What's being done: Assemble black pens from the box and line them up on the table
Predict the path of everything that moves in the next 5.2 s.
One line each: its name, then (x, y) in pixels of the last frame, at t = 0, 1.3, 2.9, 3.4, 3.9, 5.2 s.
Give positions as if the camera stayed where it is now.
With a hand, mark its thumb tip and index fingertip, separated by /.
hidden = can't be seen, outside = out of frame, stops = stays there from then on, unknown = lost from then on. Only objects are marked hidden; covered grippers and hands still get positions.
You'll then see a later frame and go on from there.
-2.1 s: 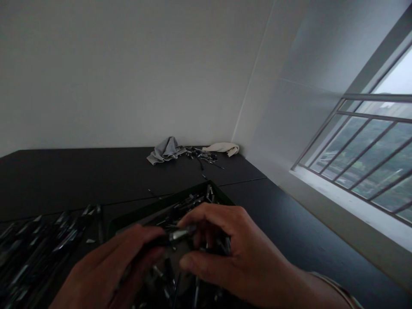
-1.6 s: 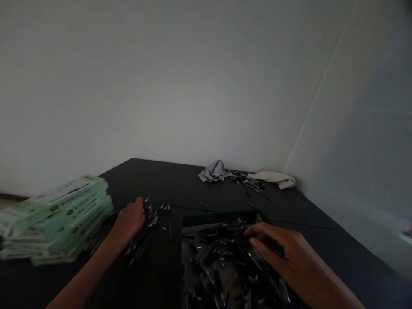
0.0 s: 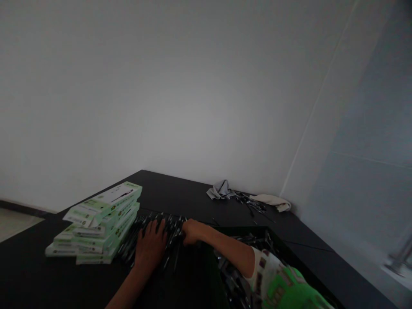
left hand: (165, 234)/(164, 222) (162, 234)/(164, 220) (153, 219)/(148, 210) (177, 237)/(174, 219) (172, 236)/(170, 225) (192, 237)/(191, 222)

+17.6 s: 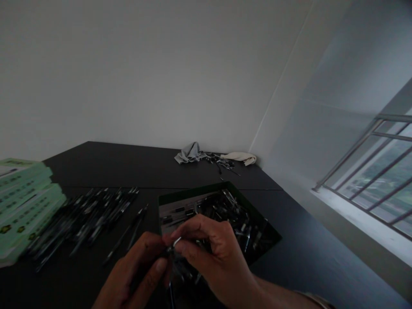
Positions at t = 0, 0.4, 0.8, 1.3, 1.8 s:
right hand: (174, 246)/(167, 242) (162, 248)/(173, 253) (164, 256)/(182, 262) (167, 252)/(173, 253) (174, 246)/(179, 256)

